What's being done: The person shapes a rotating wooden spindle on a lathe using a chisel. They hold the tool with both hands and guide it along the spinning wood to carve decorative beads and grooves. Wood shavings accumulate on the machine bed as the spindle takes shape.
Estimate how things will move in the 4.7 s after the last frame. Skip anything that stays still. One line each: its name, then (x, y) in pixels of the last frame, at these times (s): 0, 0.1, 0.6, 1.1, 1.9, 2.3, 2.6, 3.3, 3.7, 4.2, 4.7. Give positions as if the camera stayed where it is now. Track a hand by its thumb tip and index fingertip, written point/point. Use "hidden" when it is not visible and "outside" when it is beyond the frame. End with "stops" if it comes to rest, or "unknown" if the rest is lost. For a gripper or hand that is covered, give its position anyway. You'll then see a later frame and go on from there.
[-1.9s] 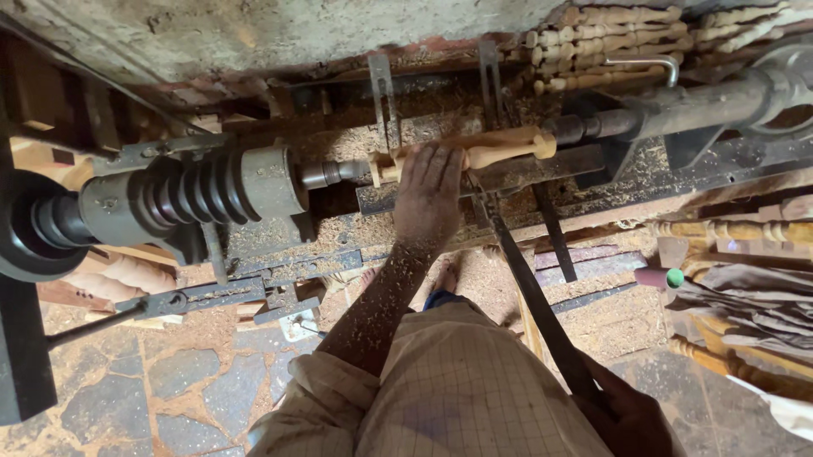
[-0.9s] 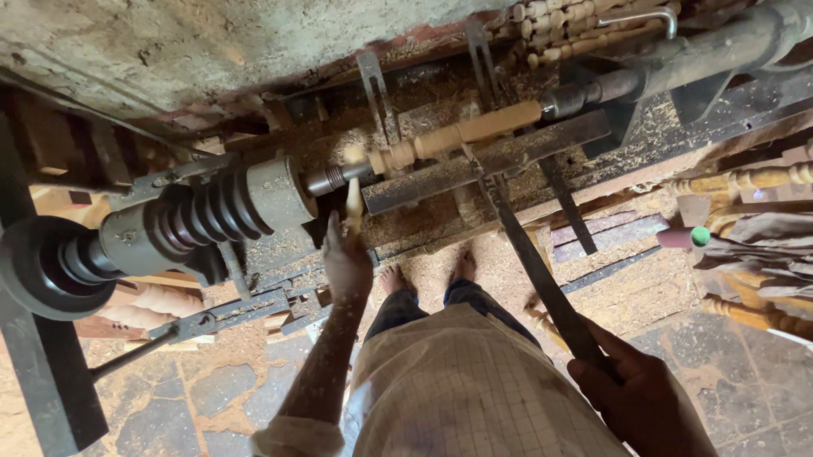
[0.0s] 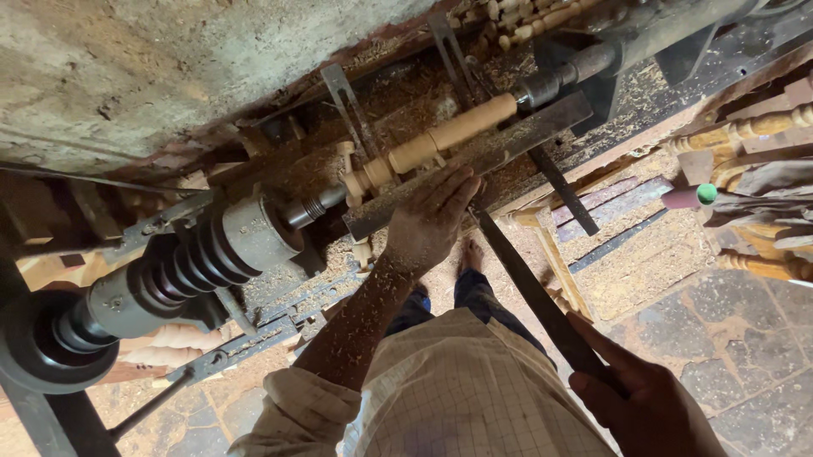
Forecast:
long dark-handled turning chisel: (526, 282) (524, 286) (504, 298) (518, 271) (570, 261) (603, 215) (618, 197) (537, 286) (520, 299) (581, 239) (532, 279)
left hand: (464, 197)/(474, 177) (457, 196)/(471, 176) (457, 205)/(474, 183) (465, 194)/(473, 171) (494, 192)/(496, 168) (519, 170)/(509, 140) (525, 157)/(516, 132) (481, 209)/(488, 177) (461, 198)/(477, 179) (490, 179)/(484, 158) (464, 177)/(474, 160)
right hand: (574, 379)/(577, 320) (572, 390)/(576, 335) (530, 403)/(550, 343) (577, 388)/(582, 328) (639, 358)/(634, 305) (697, 291)/(667, 245) (716, 260)/(682, 218) (589, 401)/(588, 329) (558, 415)/(572, 356) (679, 350)/(657, 276) (599, 416)/(606, 343)

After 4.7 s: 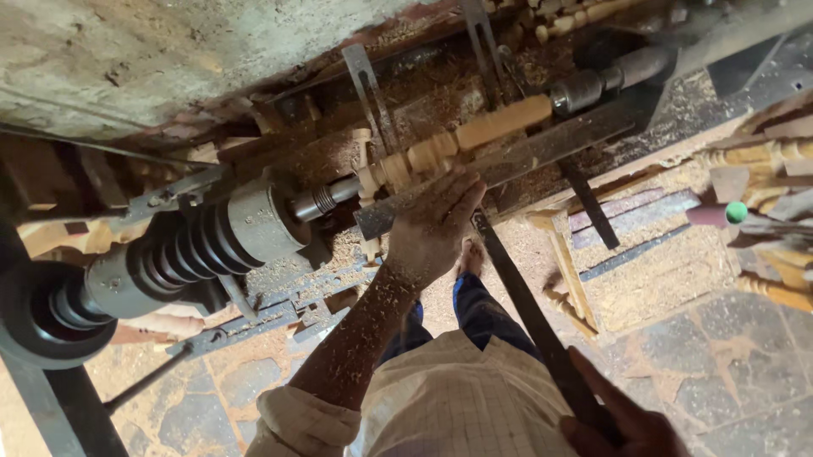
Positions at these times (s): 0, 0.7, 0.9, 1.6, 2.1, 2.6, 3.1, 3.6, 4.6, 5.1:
long dark-handled turning chisel: (521, 298) (474, 315) (478, 312) (493, 309) (562, 286) (577, 280) (568, 293) (575, 277) (526, 323) (634, 251)
left hand: (469, 200)/(480, 186) (453, 216)/(474, 185) (456, 213)/(474, 185) (453, 207)/(473, 184) (484, 201)/(492, 182) (498, 206)/(496, 179) (481, 203)/(485, 185) (481, 192)/(490, 170) (470, 205)/(493, 181) (517, 198)/(513, 171)
right hand: (567, 425)/(583, 361) (475, 435)/(511, 374) (477, 439)/(512, 380) (517, 452)/(544, 381) (644, 421)/(643, 352) (664, 401)/(654, 332) (658, 427)/(657, 355) (684, 412)/(675, 344) (556, 450)/(577, 381) (747, 341)/(719, 284)

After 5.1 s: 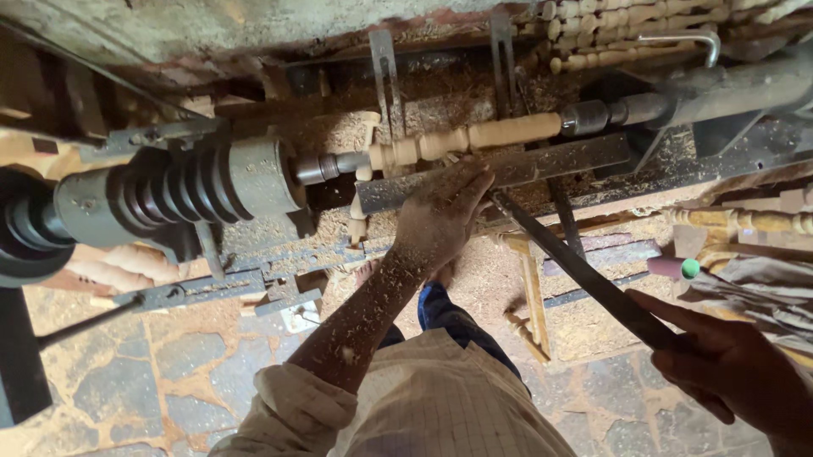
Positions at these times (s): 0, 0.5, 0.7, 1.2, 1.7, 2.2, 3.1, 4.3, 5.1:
long dark-handled turning chisel: (578, 267) (568, 293) (586, 261) (594, 230) (574, 268) (604, 275) (619, 255) (575, 291) (567, 297)
left hand: (490, 201)/(491, 177) (495, 217)/(498, 196) (502, 201)/(497, 181) (505, 191)/(494, 174) (506, 205)/(502, 182) (545, 209)/(548, 182) (542, 188)/(538, 169) (541, 187)/(565, 172) (560, 184)/(573, 175)
right hand: (654, 360)/(641, 311) (622, 393)/(622, 336) (671, 344)/(654, 284) (684, 291)/(655, 251) (640, 357)/(629, 305) (663, 363)/(663, 321) (675, 326)/(680, 324) (590, 393)/(611, 360) (551, 389)/(595, 343)

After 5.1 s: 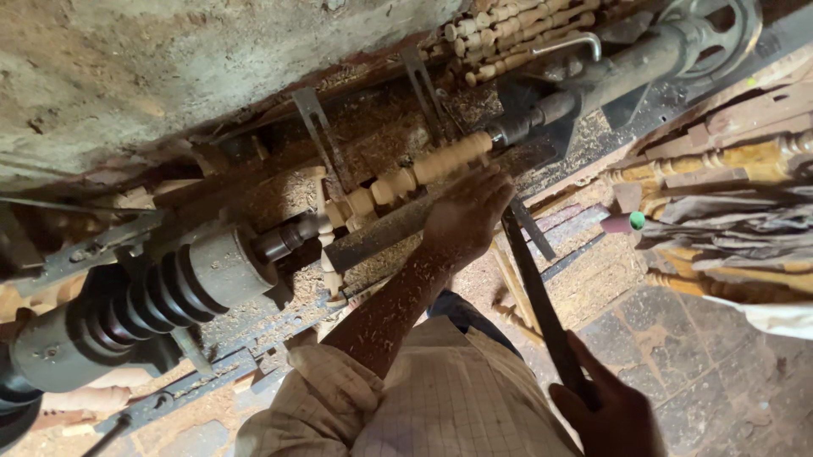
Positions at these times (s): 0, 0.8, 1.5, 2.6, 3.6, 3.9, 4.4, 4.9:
long dark-handled turning chisel: (539, 297) (631, 207) (539, 313) (580, 280) (571, 301) (621, 248) (560, 303) (532, 317)
left hand: (501, 197)/(511, 186) (546, 192)/(536, 167) (513, 211)/(521, 190) (503, 227)/(505, 198) (508, 220)/(506, 207) (519, 202)/(519, 190) (517, 216)/(527, 198) (523, 220)/(532, 198)
right hand: (550, 386)/(574, 330) (681, 250)/(657, 216) (550, 407)/(571, 358) (646, 357)/(637, 306) (628, 400)/(630, 340) (695, 306)/(675, 263) (608, 409)/(617, 361) (537, 416)/(564, 369)

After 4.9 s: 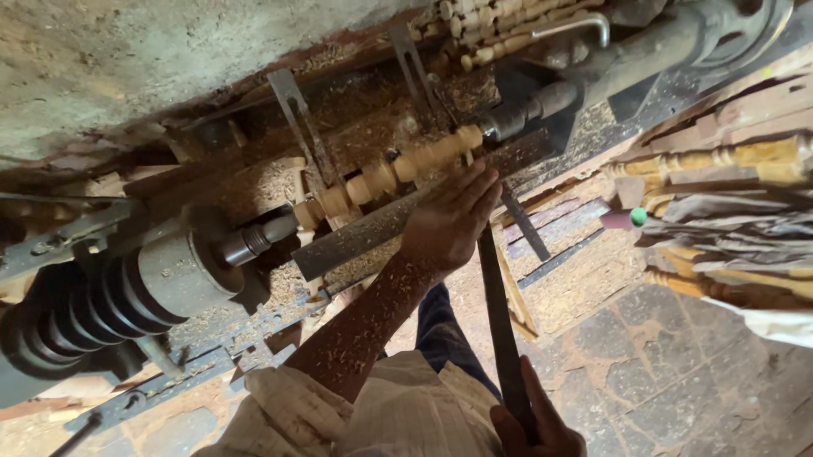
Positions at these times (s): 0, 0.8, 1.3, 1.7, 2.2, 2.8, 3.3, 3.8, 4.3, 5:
long dark-handled turning chisel: (498, 307) (544, 288) (600, 228) (592, 219) (516, 306) (552, 304) (601, 232) (590, 242) (521, 321) (521, 322)
left hand: (490, 207)/(500, 184) (494, 206)/(509, 181) (511, 180)/(518, 163) (514, 192)/(501, 171) (493, 210)/(500, 191) (499, 215)/(502, 202) (502, 192)/(506, 178) (513, 221)/(505, 183) (487, 232)/(494, 207) (500, 221)/(505, 200)
right hand: (500, 406)/(530, 360) (583, 390)/(598, 336) (685, 301)/(662, 257) (667, 271)/(638, 232) (540, 419)/(558, 370) (605, 409)/(611, 346) (687, 291)/(658, 244) (678, 303)/(651, 257) (551, 427)/(562, 374) (535, 428)/(558, 371)

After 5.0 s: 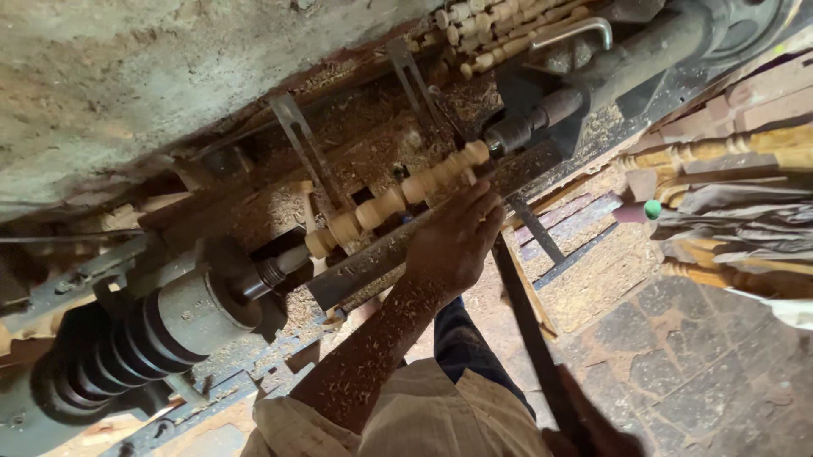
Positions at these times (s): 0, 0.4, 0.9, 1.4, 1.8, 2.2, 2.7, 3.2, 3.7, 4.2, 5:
long dark-handled turning chisel: (526, 322) (595, 276) (617, 244) (576, 308) (538, 336) (553, 326) (621, 282) (650, 221) (616, 262) (565, 349) (585, 339)
left hand: (497, 223)/(501, 202) (507, 215)/(512, 197) (510, 203)/(508, 192) (514, 215)/(523, 199) (518, 230)/(523, 202) (519, 228)/(525, 201) (541, 207)/(539, 191) (529, 206)/(531, 180) (527, 226)/(521, 205) (490, 255)/(512, 228) (506, 247)/(510, 234)
right hand: (548, 427)/(568, 369) (680, 366)/(663, 302) (695, 292)/(662, 246) (641, 416)/(642, 355) (558, 437)/(584, 393) (582, 431)/(606, 378) (693, 367)/(679, 310) (721, 255)/(677, 216) (694, 312)/(667, 270) (608, 450)/(615, 387) (643, 444)/(636, 368)

